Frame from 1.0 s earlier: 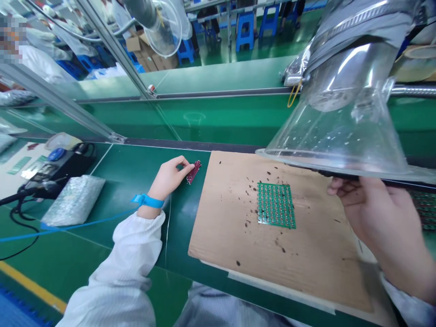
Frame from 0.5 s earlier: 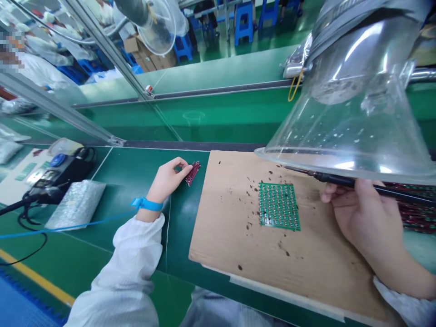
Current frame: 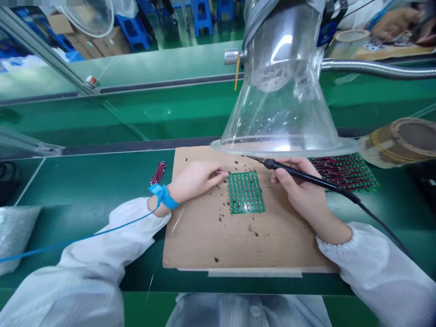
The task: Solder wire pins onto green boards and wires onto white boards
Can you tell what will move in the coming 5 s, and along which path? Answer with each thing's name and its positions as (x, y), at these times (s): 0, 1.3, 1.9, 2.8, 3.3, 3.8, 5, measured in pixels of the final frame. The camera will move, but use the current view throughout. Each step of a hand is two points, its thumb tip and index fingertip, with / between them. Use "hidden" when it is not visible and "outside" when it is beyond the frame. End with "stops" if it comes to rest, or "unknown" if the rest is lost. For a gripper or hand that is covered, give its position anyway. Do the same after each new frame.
black soldering iron: (296, 173) (279, 184) (281, 185) (286, 183) (284, 178) (264, 195) (285, 193)
thin silver solder wire: (176, 223) (179, 219) (180, 219) (179, 222) (178, 220) (140, 216) (180, 220)
left hand: (226, 176)/(222, 180) (224, 180)/(220, 184) (224, 179)/(220, 183) (225, 178)/(223, 179) (225, 177)/(218, 178) (160, 169)/(158, 169) (224, 182)/(223, 182)
right hand: (276, 170)/(277, 162) (260, 182)/(260, 181) (261, 183)/(260, 182) (264, 178)/(264, 178) (264, 175)/(258, 172) (246, 213)/(240, 183) (261, 182)/(253, 180)

